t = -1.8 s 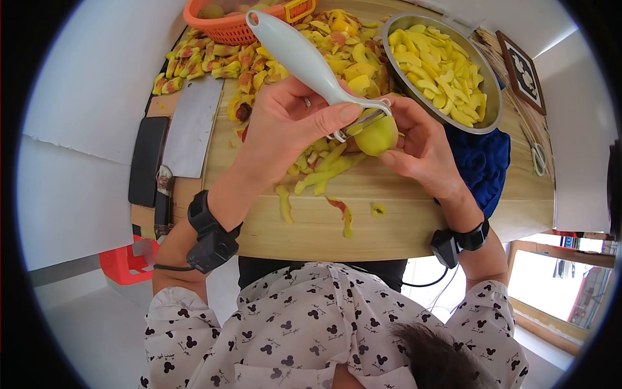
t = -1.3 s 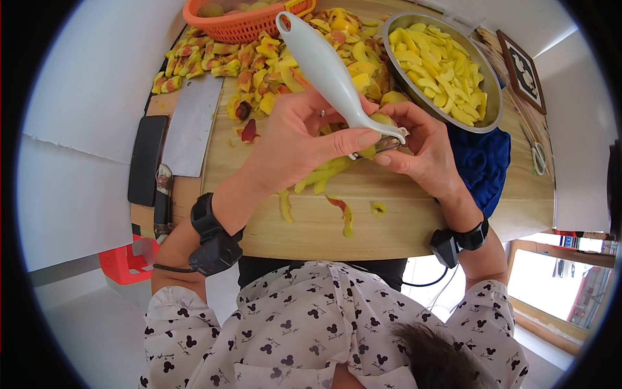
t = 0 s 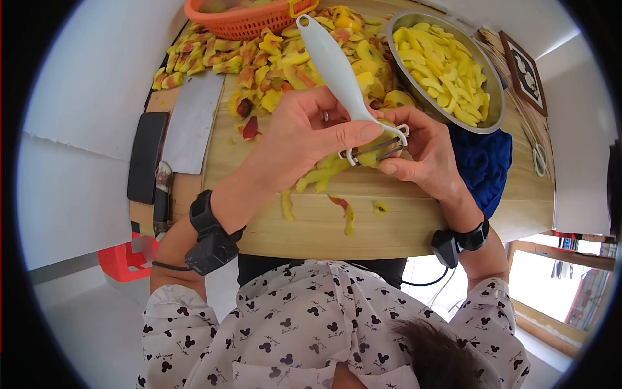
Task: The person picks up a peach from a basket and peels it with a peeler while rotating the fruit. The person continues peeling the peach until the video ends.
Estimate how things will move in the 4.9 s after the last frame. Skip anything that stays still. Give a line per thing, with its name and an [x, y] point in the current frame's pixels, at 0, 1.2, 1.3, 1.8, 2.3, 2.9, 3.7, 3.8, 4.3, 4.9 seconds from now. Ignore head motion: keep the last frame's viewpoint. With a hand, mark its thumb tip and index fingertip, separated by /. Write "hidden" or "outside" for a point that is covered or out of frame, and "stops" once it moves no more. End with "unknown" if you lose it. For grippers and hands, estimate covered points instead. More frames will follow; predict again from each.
white Y-shaped peeler: [348, 92] [339, 86] [340, 86] [336, 85] [333, 81] [307, 58] [327, 76] [329, 77] [332, 82] [315, 63]
partly peeled peach: [377, 145] [378, 148] [379, 149] [383, 158] [386, 153] [385, 132] [383, 136] [384, 136] [391, 146] [392, 130]
left hand: [368, 133]/[373, 115] [361, 121]/[366, 101] [361, 121]/[366, 101] [352, 108]/[361, 95] [350, 107]/[357, 92] [333, 84]/[335, 69] [352, 105]/[353, 86] [350, 105]/[351, 87] [347, 102]/[356, 96] [340, 90]/[340, 68]
right hand: [382, 165]/[381, 120] [390, 174]/[378, 113] [390, 175]/[376, 115] [398, 189]/[380, 123] [402, 181]/[380, 115] [397, 161]/[379, 100] [392, 160]/[382, 107] [394, 161]/[384, 109] [405, 173]/[383, 109] [413, 150]/[380, 103]

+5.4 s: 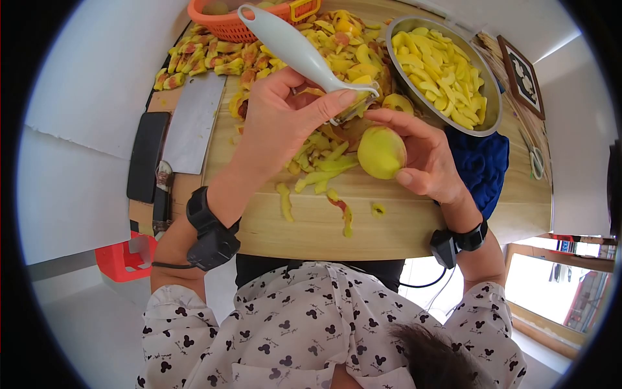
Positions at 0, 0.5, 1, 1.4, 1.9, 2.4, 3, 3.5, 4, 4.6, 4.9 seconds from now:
white Y-shaped peeler: [314, 68] [312, 67] [342, 92] [348, 97] [347, 99] [343, 96] [336, 89] [335, 89] [341, 95] [338, 94] [332, 91]
partly peeled peach: [382, 152] [375, 141] [376, 142] [377, 145] [374, 148] [375, 147] [380, 141] [384, 146] [388, 154] stops
left hand: [348, 98]/[346, 83] [340, 94]/[339, 77] [372, 134]/[370, 107] [373, 142]/[372, 112] [370, 141]/[371, 116] [365, 131]/[368, 113] [356, 116]/[360, 103] [351, 113]/[358, 99] [343, 105]/[360, 99] [344, 105]/[358, 99] [341, 105]/[354, 98]
right hand: [394, 175]/[372, 114] [386, 162]/[373, 112] [386, 157]/[374, 112] [379, 164]/[373, 116] [376, 171]/[375, 127] [379, 166]/[376, 121] [385, 169]/[379, 111] [393, 178]/[380, 113] [399, 188]/[381, 116] [403, 184]/[381, 111] [402, 181]/[379, 111]

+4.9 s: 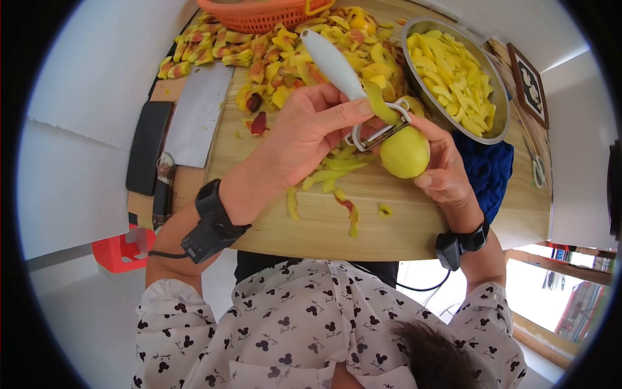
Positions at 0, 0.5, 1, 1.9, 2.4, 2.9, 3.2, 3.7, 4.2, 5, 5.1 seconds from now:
white Y-shaped peeler: [352, 89] [321, 57] [341, 70] [364, 94] [354, 88] [353, 85] [349, 84] [343, 76] [356, 88] [351, 83] [351, 80]
partly peeled peach: [404, 153] [405, 126] [393, 140] [389, 152] [391, 151] [391, 154] [390, 157] [391, 146] [392, 149] [397, 155] [399, 147]
left hand: [361, 105]/[372, 98] [354, 84]/[350, 63] [368, 98]/[366, 77] [386, 141]/[389, 116] [373, 120]/[374, 104] [375, 116]/[378, 101] [361, 105]/[367, 96] [354, 88]/[364, 84] [377, 120]/[380, 105] [369, 115]/[367, 98] [373, 110]/[372, 93]
right hand: [416, 184]/[396, 113] [421, 148]/[392, 97] [401, 165]/[388, 112] [391, 178]/[390, 127] [397, 182]/[392, 126] [399, 185]/[392, 125] [399, 193]/[392, 127] [397, 179]/[388, 118] [395, 174]/[394, 122] [397, 182]/[397, 129] [400, 175]/[403, 123]

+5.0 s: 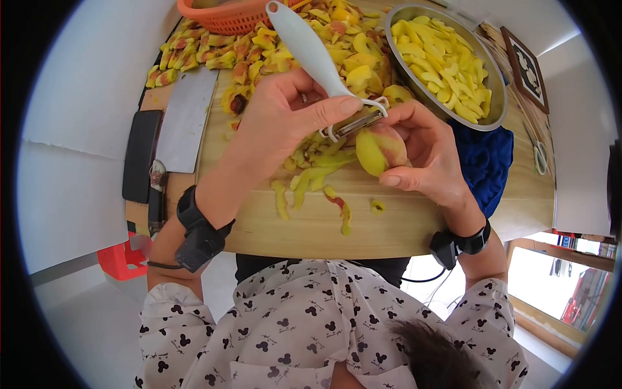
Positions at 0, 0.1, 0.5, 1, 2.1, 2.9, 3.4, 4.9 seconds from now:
white Y-shaped peeler: [327, 77] [325, 74] [344, 90] [348, 91] [346, 91] [323, 73] [352, 98] [349, 96]
left hand: [347, 109]/[346, 91] [349, 104]/[350, 85] [367, 137]/[371, 108] [374, 137]/[375, 112] [367, 129]/[369, 108] [344, 99]/[347, 90] [371, 141]/[374, 122] [368, 133]/[372, 123]
right hand: [381, 179]/[381, 122] [385, 170]/[386, 115] [378, 170]/[378, 116] [378, 168]/[377, 123] [380, 166]/[378, 119] [381, 172]/[375, 126] [376, 173]/[371, 131] [379, 177]/[370, 136]

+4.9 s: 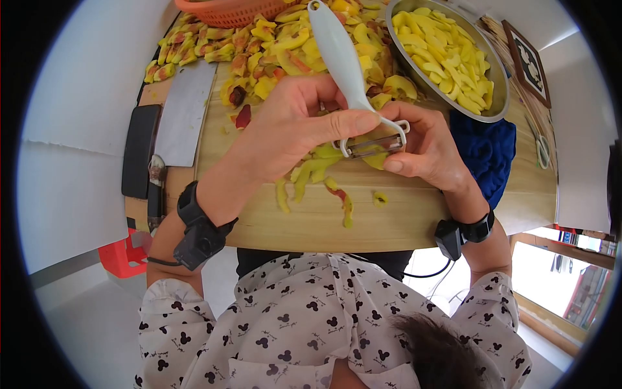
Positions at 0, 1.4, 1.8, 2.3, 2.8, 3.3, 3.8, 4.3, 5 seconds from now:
white Y-shaped peeler: [351, 84] [333, 67] [333, 67] [337, 72] [336, 71] [319, 54] [311, 47] [298, 37] [316, 46]
partly peeled peach: [380, 145] [378, 133] [375, 139] [377, 147] [378, 152] [380, 134] [389, 105] [388, 118] [390, 129]
left hand: [371, 120]/[374, 111] [352, 96]/[356, 86] [349, 96]/[355, 87] [349, 100]/[358, 93] [351, 101]/[358, 91] [340, 76]/[343, 77] [334, 70]/[338, 65] [340, 80]/[336, 55] [344, 76]/[347, 57]
right hand: [382, 167]/[373, 126] [385, 169]/[376, 103] [386, 176]/[373, 108] [391, 184]/[373, 112] [393, 187]/[372, 113] [393, 170]/[374, 91] [395, 129]/[390, 84] [398, 148]/[388, 91] [399, 169]/[385, 97]

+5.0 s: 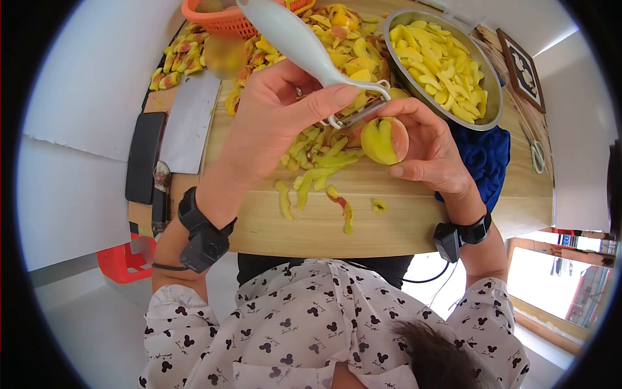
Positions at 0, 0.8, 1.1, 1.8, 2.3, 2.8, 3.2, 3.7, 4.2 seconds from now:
white Y-shaped peeler: [317, 63] [325, 73] [339, 85] [334, 84] [347, 94] [345, 94] [343, 92] stops
partly peeled peach: [385, 140] [380, 137] [381, 140] [375, 152] [382, 147] stops
left hand: [343, 91]/[346, 73] [352, 96]/[351, 87] [368, 127]/[368, 98] [356, 122]/[358, 105] [370, 137]/[374, 113] [365, 133]/[369, 115] [363, 130]/[365, 115] unknown
right hand: [394, 177]/[381, 110] [388, 163]/[375, 111] [386, 165]/[375, 116] [373, 178]/[371, 133] [380, 168]/[378, 131] [377, 169]/[376, 131] [377, 170]/[379, 130] [380, 170]/[376, 126] [389, 177]/[377, 123]

